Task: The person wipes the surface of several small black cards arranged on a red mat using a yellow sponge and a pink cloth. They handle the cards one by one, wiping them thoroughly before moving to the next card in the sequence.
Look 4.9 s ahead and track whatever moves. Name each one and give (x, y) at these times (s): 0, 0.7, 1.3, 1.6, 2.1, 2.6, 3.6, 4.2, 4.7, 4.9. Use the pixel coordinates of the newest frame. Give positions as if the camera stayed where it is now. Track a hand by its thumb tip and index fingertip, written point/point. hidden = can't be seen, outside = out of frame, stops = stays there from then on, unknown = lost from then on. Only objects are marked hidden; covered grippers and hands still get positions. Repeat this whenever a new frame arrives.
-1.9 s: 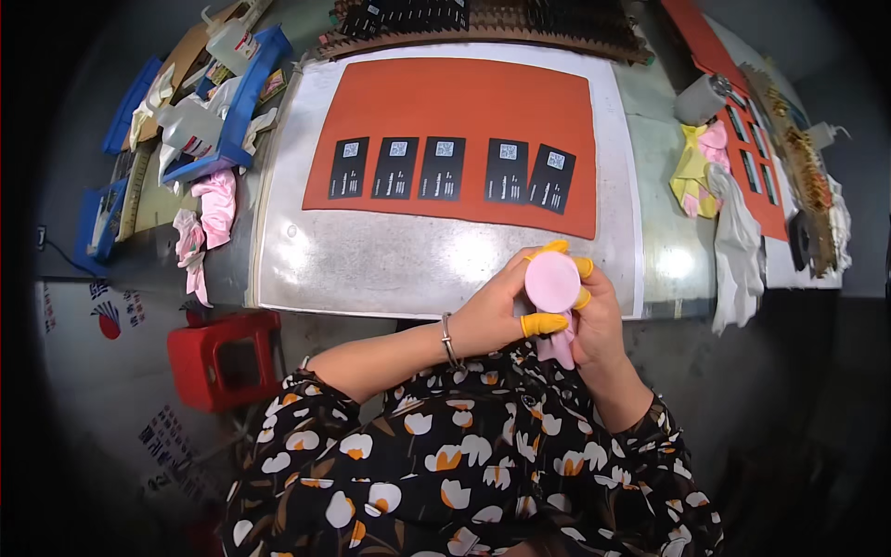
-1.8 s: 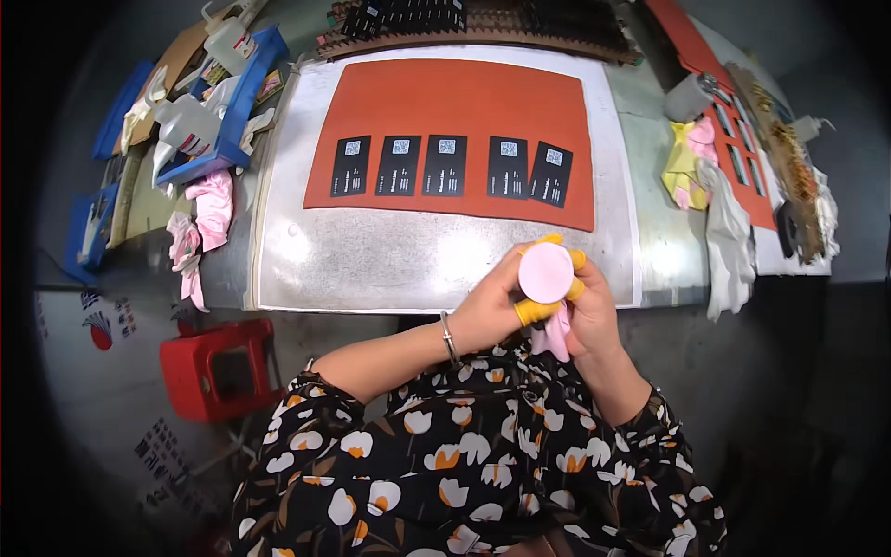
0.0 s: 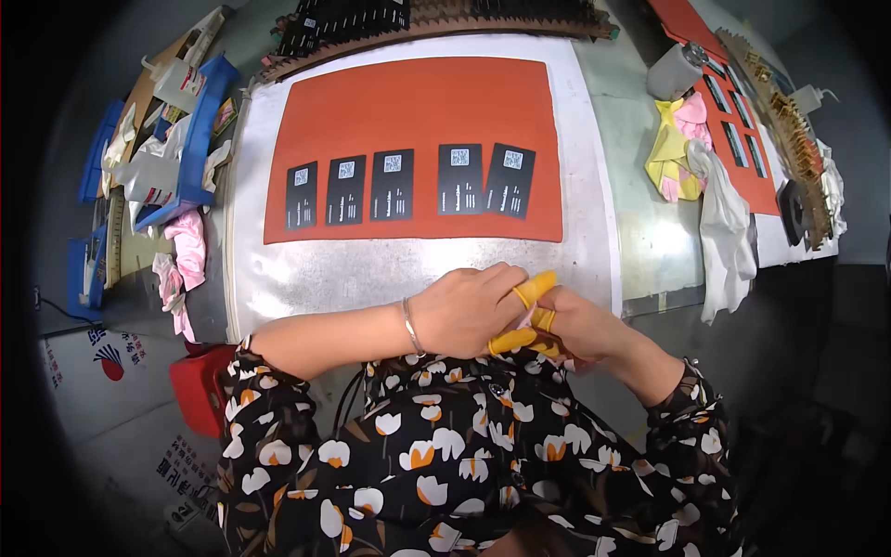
round pad wrapped in pink cloth: (532, 320) (730, 91) (701, 53) (713, 61) (349, 187) (317, 201) (318, 212) (334, 207) (335, 202) (314, 218)
black card with QR code: (508, 181) (526, 173) (525, 180) (519, 167) stops
left hand: (510, 334)/(542, 269) (505, 233)/(518, 139) (530, 224)/(528, 134) (511, 224)/(493, 143) (282, 187)/(285, 157) (300, 185)/(308, 162) stops
right hand: (523, 307)/(516, 312) (711, 89)/(711, 83) (700, 51)/(699, 42) (719, 55)/(719, 46) (349, 187)/(357, 173) (314, 200)/(316, 192) (315, 201)/(317, 194) (332, 203)/(336, 195) (331, 193)/(336, 186) (318, 210)/(318, 204)

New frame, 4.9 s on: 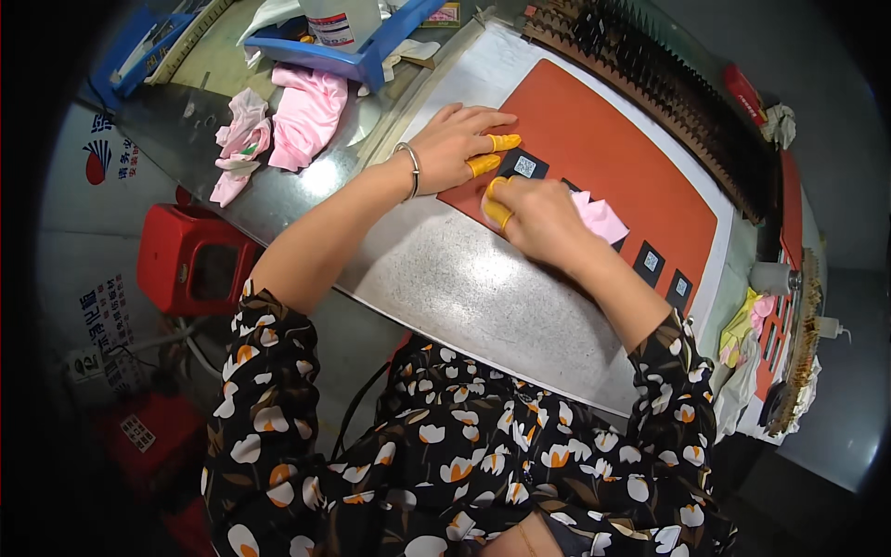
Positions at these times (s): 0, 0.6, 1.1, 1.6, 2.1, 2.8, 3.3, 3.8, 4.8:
round pad wrapped in pink cloth: (496, 206) (600, 245) (549, 239) (548, 237) (550, 238) (561, 242) (573, 239) (579, 238) (577, 213)
left hand: (492, 160)/(514, 140) (503, 157)/(532, 142) (539, 191)/(553, 177) stops
right hand: (507, 203)/(508, 196) (590, 241)/(600, 234) (549, 239)/(555, 235) (546, 230)/(555, 233) (553, 230)/(560, 226) (563, 237)/(570, 235) (575, 235)/(583, 235) (574, 240)/(582, 241) (575, 222)/(577, 217)

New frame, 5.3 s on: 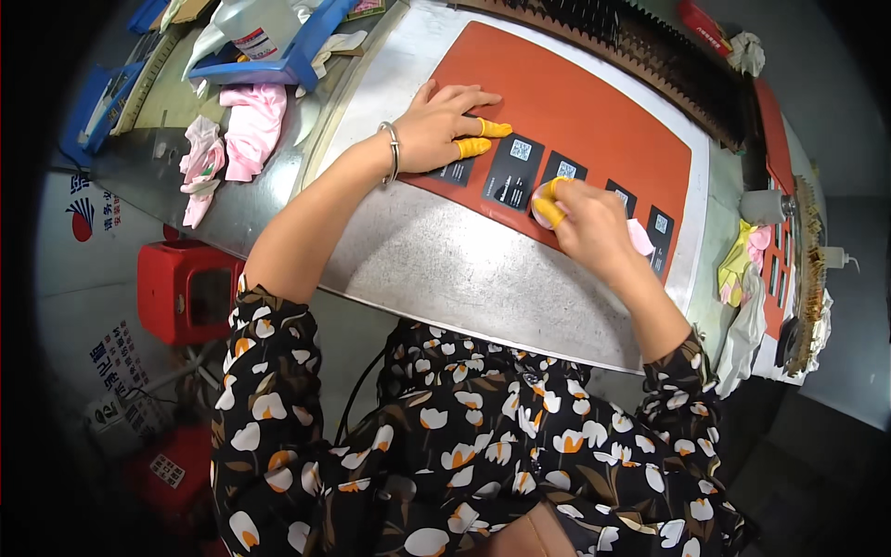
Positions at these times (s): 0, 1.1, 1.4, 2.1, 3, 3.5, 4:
round pad wrapped in pink cloth: (548, 207) (590, 216) (519, 195) (472, 162) (669, 249) (800, 220) (799, 210)
left hand: (478, 146)/(501, 133) (421, 110)/(440, 87) (430, 128)/(450, 99) (430, 137)/(452, 106) (658, 272)/(659, 237) (585, 234)/(610, 182) (531, 232)/(566, 156)
right hand: (543, 207)/(550, 202) (574, 209)/(577, 216) (515, 191)/(522, 188) (476, 160)/(480, 154) (686, 250)/(680, 239) (799, 220)/(801, 217) (797, 203)/(800, 198)

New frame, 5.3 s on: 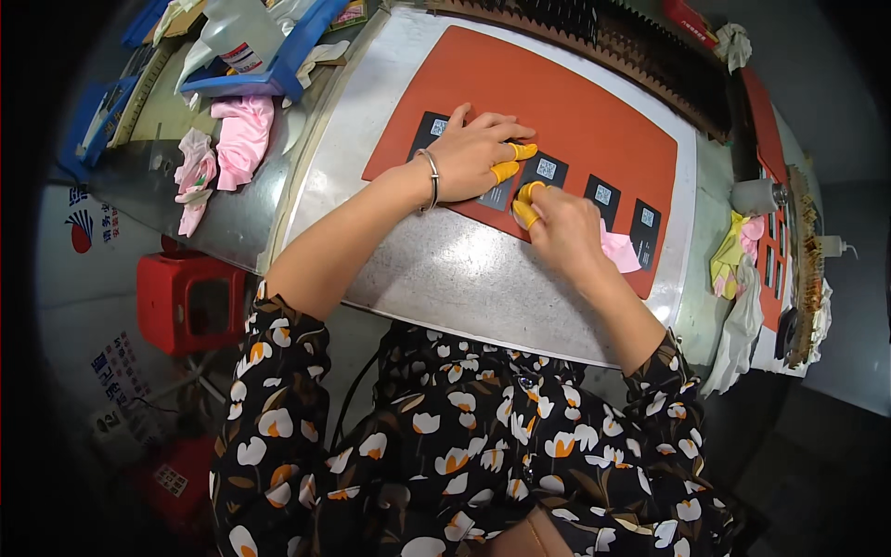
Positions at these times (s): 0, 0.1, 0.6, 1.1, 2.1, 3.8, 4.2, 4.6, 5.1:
round pad wrapped in pink cloth: (528, 210) (536, 191) (534, 190) (525, 209) (538, 184) (549, 216) stops
right hand: (528, 200)/(534, 198) (529, 192)/(537, 193) (528, 202)/(532, 197) (530, 202)/(538, 199) (534, 202)/(535, 195) (547, 214)/(555, 208) (556, 224)/(559, 220) (556, 219)/(560, 219) (554, 219)/(554, 213)

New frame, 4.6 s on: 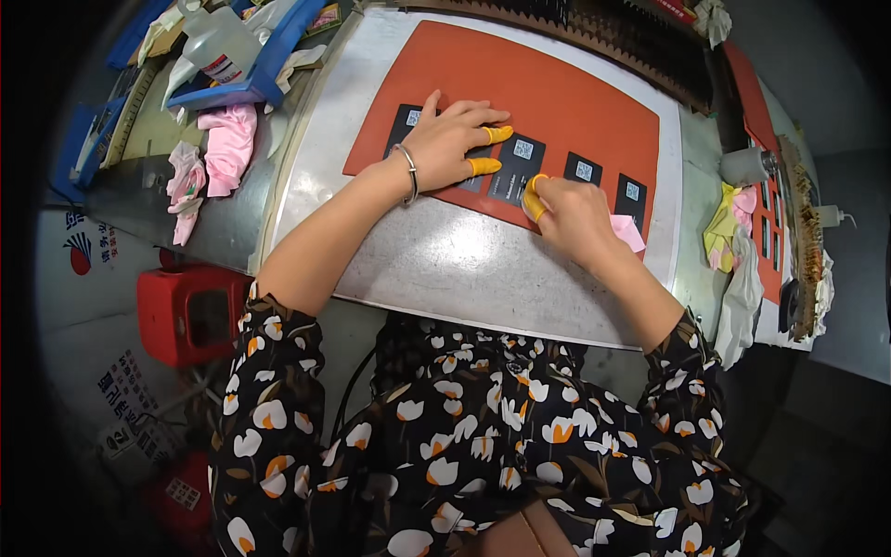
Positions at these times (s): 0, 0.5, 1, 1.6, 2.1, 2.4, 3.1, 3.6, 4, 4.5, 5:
round pad wrapped in pink cloth: (533, 202) (529, 201) (534, 192) (538, 173) (524, 180) (522, 231) (672, 261) (783, 190) (772, 158) (646, 215) (570, 203)
left hand: (490, 168)/(503, 138) (490, 167)/(504, 135) (491, 166)/(506, 132) (492, 167)/(506, 135) (493, 166)/(504, 134) (493, 156)/(504, 127) (673, 277)/(656, 243) (559, 239)/(585, 183) (534, 229)/(558, 157) (540, 171)/(560, 142) (551, 170)/(562, 149)
right hand: (538, 199)/(542, 198) (537, 199)/(536, 194) (539, 199)/(540, 196) (534, 186)/(540, 181) (527, 178)/(529, 173) (525, 218)/(523, 212) (681, 248)/(677, 238) (784, 183)/(783, 182) (769, 156)/(772, 146) (653, 204)/(649, 196) (572, 204)/(575, 200)

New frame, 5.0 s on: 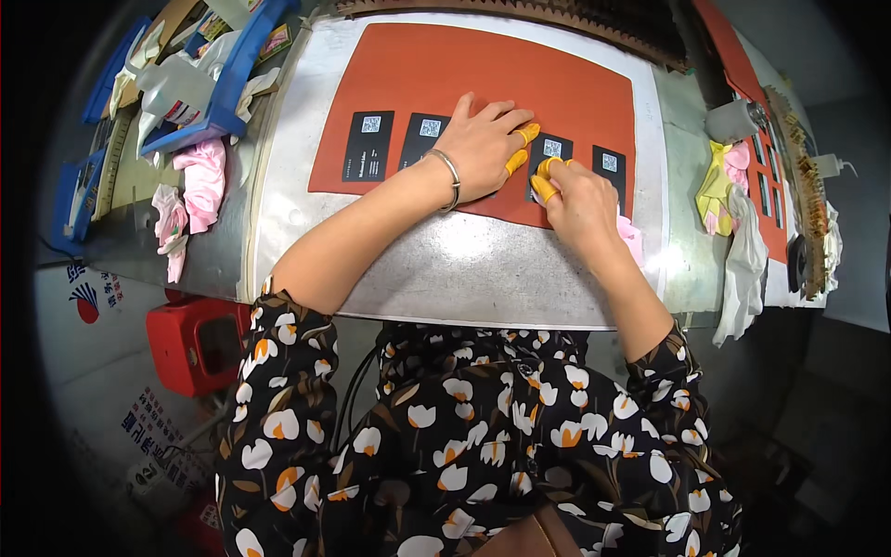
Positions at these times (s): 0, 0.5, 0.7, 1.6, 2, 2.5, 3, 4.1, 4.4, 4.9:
round pad wrapped in pink cloth: (544, 184) (545, 172) (542, 185) (553, 200) (568, 174) (564, 168) (560, 171) (567, 188) (563, 177) (691, 210)
left hand: (519, 153)/(529, 129) (515, 154)/(529, 129) (513, 154)/(527, 131) (521, 161)/(528, 128) (523, 161)/(528, 127) (521, 160)/(526, 128) (521, 162)/(526, 128) (521, 160)/(526, 126) (520, 159)/(525, 126) (587, 189)/(595, 132)
right hand: (546, 185)/(548, 180) (543, 178)/(546, 175) (541, 186)/(545, 184) (552, 192)/(559, 189) (566, 185)/(573, 183) (562, 172)/(568, 171) (558, 180)/(563, 177) (566, 182)/(576, 182) (558, 176)/(571, 178) (693, 198)/(692, 199)

